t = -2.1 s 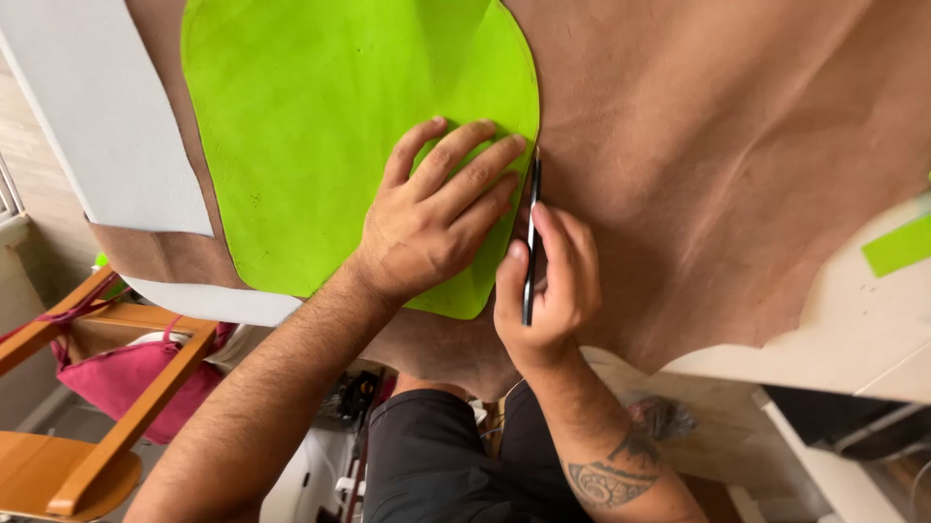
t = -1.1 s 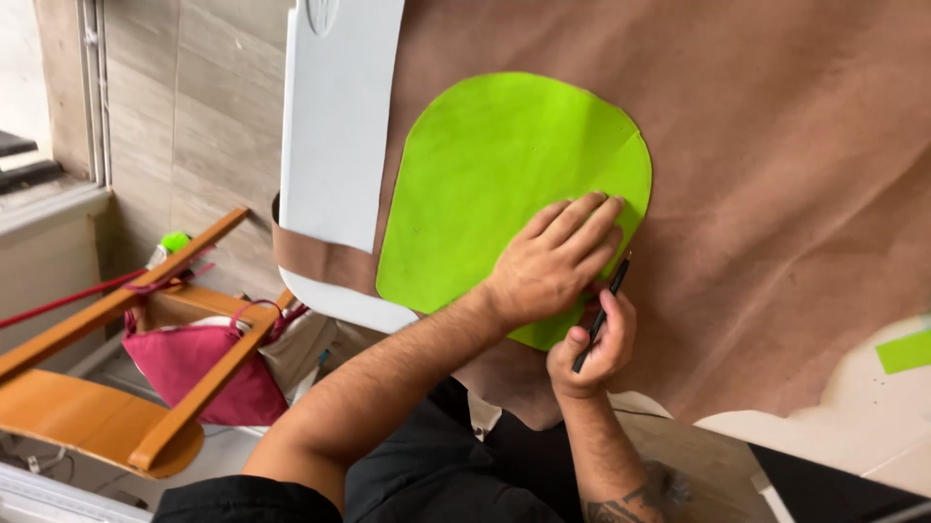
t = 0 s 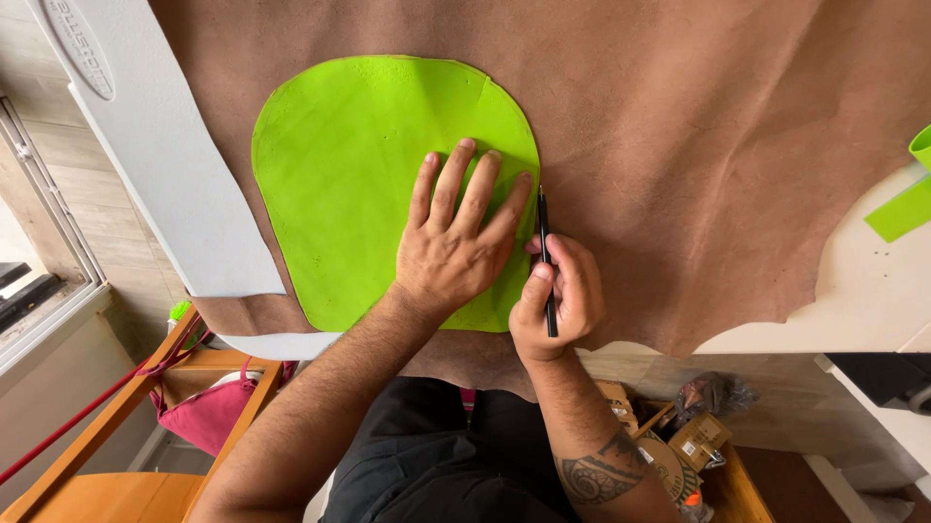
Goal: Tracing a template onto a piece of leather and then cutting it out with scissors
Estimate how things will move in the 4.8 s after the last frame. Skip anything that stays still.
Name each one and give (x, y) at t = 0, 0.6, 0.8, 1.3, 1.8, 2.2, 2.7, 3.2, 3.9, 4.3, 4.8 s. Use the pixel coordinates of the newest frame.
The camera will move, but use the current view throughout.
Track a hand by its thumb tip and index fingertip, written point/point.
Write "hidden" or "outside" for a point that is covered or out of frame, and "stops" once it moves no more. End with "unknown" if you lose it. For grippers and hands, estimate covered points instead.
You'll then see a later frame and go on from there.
black pen: (547, 261) (542, 254) (541, 247) (537, 228) (529, 200) (516, 180) (508, 164) (536, 154) (517, 158) (504, 151) (499, 148)
left hand: (514, 213)/(533, 180) (518, 213)/(533, 178) (516, 213)/(533, 175) (519, 212)/(528, 162) (515, 211)/(527, 158) (509, 210)/(519, 161) (495, 213)/(513, 160) (464, 179)/(483, 133) (476, 164)/(477, 93) stops
right hand: (545, 262)/(548, 234) (538, 249)/(545, 222) (538, 243)/(542, 218) (532, 222)/(536, 196) (521, 191)/(525, 163) (506, 174)/(512, 142) (501, 158)/(508, 127) (542, 155)/(546, 125) (510, 144)/(517, 124) (494, 138)/(501, 118) (488, 135)/(495, 115)

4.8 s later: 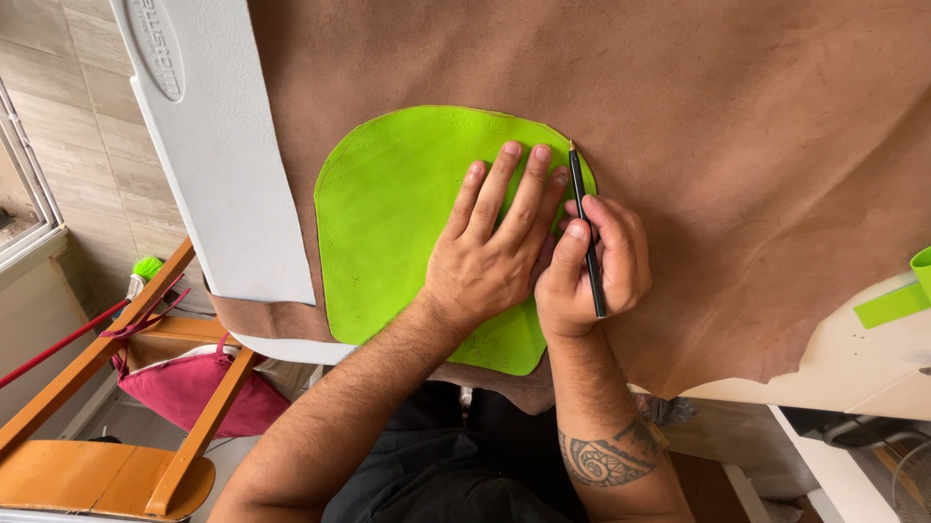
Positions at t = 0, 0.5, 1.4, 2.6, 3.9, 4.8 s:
black pen: (586, 231) (583, 216) (561, 211) (558, 207) (543, 194) (569, 181)
left hand: (552, 229)/(570, 170) (552, 228)/(565, 173) (543, 229)/(520, 142) (538, 228)/(521, 142) (544, 224)/(515, 143) (519, 217)/(496, 142)
right hand: (581, 220)/(586, 197) (575, 203)/(578, 181) (555, 198)/(559, 175) (557, 190)/(561, 170) (541, 180)/(539, 165) (548, 169)/(554, 150)

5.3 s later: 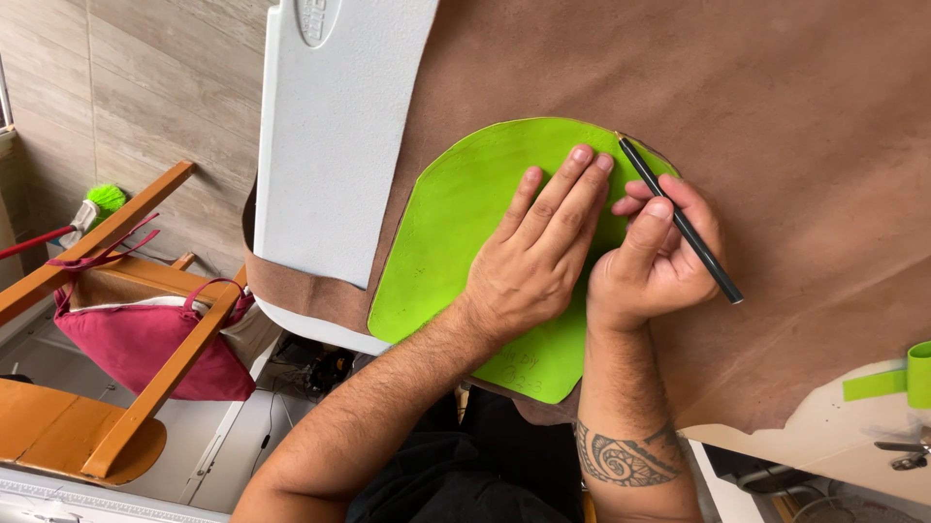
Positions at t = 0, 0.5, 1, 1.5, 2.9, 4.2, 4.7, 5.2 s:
black pen: (678, 218) (650, 210) (633, 207) (560, 204) (500, 214) (464, 223) (423, 243) (428, 244)
left hand: (577, 242)/(607, 180) (562, 225)/(585, 187) (583, 264)/(585, 178) (557, 258)/(570, 182) (540, 241)/(552, 179) (528, 235)/(548, 169) (524, 244)/(533, 182) (530, 249)/(533, 187)
right hand: (670, 201)/(665, 184) (642, 188)/(645, 169) (634, 188)/(633, 171) (567, 179)/(563, 166) (516, 187)/(513, 170) (476, 195)/(487, 178) (430, 217)/(444, 196) (434, 216)/(446, 194)

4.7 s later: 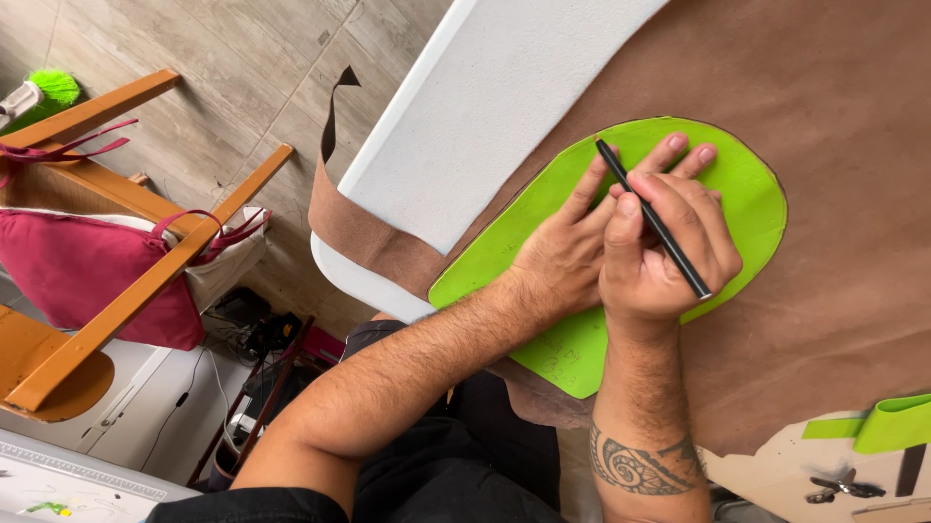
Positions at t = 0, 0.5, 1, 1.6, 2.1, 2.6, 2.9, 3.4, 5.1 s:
green rounded template: (617, 250) (617, 250) (617, 250) (617, 250) (617, 250) (617, 250) (630, 280) (778, 422) hidden
black pen: (653, 218) (651, 219) (629, 227) (627, 231) (614, 239) (796, 300) (775, 301) stops
metal scissors: (844, 490) (844, 490) (844, 490) (844, 490) (844, 490) (844, 490) (844, 490) (844, 490) (758, 499)
left hand: (666, 243)/(692, 186) (663, 249)/(682, 191) (680, 236)/(724, 191) (677, 233)/(726, 191) (670, 222)/(728, 196) (580, 259)/(547, 194) (540, 271)/(543, 207) (687, 505)/(712, 516) (488, 433)/(497, 428)
right hand: (628, 195)/(632, 177) (623, 195)/(629, 176) (607, 206)/(608, 188) (601, 210)/(600, 193) (582, 222)/(581, 206) (778, 302)/(801, 302) (704, 370)/(724, 365) (711, 396)/(759, 380) (748, 487)/(754, 500)

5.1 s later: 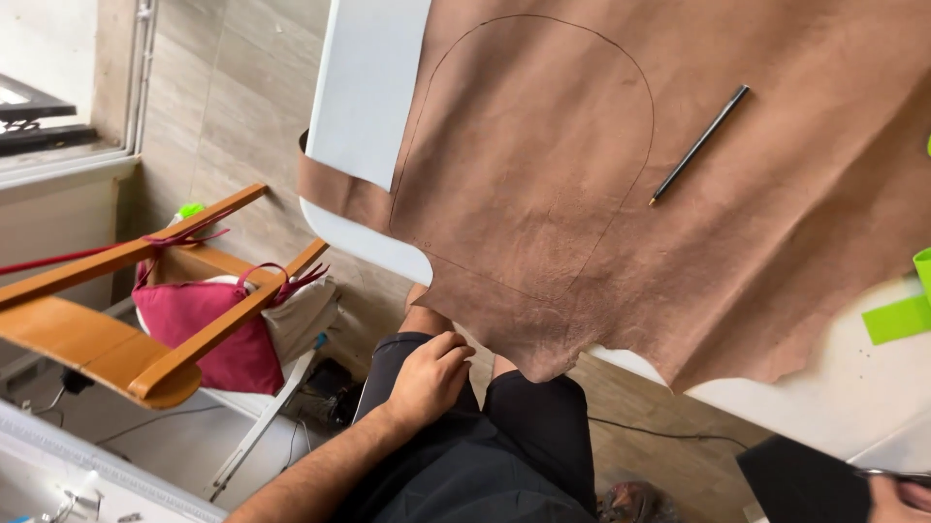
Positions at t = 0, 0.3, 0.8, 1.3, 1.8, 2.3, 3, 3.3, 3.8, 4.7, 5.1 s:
metal scissors: (896, 477) (740, 467) (465, 394) (428, 343) (399, 288) (410, 268) (422, 259) (436, 261) (438, 268) (428, 275) (416, 267)
brown leather sheet: (655, 167) (655, 167) (655, 167) (614, 215) (600, 224) (601, 232) (604, 228) stops
left hand: (465, 360)/(472, 352) (412, 345)/(413, 345) (349, 243)/(346, 217) (320, 204)/(330, 205) (315, 213)/(332, 210) (340, 205)/(343, 213) (331, 204)/(338, 219) (327, 208)/(333, 221) stops
right hand: (874, 461)/(890, 479) (686, 452)/(727, 455) (408, 442)/(449, 389) (406, 366)/(412, 338) (369, 313)/(375, 307) (379, 297)/(392, 300) (401, 292)/(413, 289) (417, 296)/(420, 279) (420, 300)/(421, 287) (404, 307)/(406, 296) (386, 295)/(389, 285)

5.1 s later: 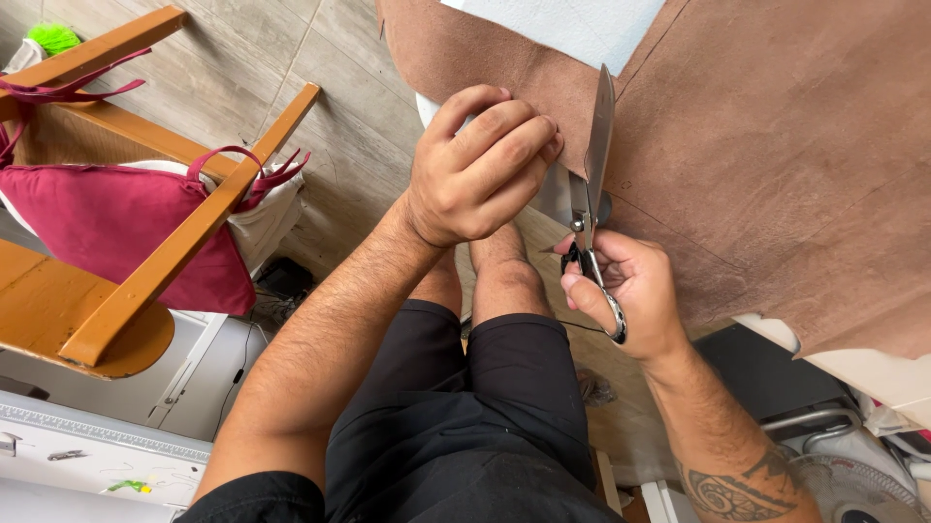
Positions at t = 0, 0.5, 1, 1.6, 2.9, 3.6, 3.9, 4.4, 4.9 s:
metal scissors: (586, 222) (578, 225) (566, 216) (560, 219) (554, 203) (568, 198) (571, 195) (569, 189) (601, 166)
brown leather sheet: (764, 167) (763, 166) (768, 161) (763, 155) (788, 137) (825, 141) (838, 140) (851, 137) (870, 126)
left hand: (550, 141)/(539, 161) (549, 143)/(537, 162) (546, 142)/(535, 163) (546, 142)/(537, 159) (549, 136)/(539, 161) (566, 126)/(602, 85) (567, 124)/(603, 88) (566, 118)/(602, 87) (566, 218)/(603, 86)
right hand: (564, 273)/(558, 253) (554, 269)/(550, 257) (534, 266)/(526, 247) (525, 259)/(521, 247) (508, 243)/(506, 241) (527, 231)/(521, 209) (533, 231)/(524, 212) (522, 234)/(516, 226) (555, 199)/(545, 219)

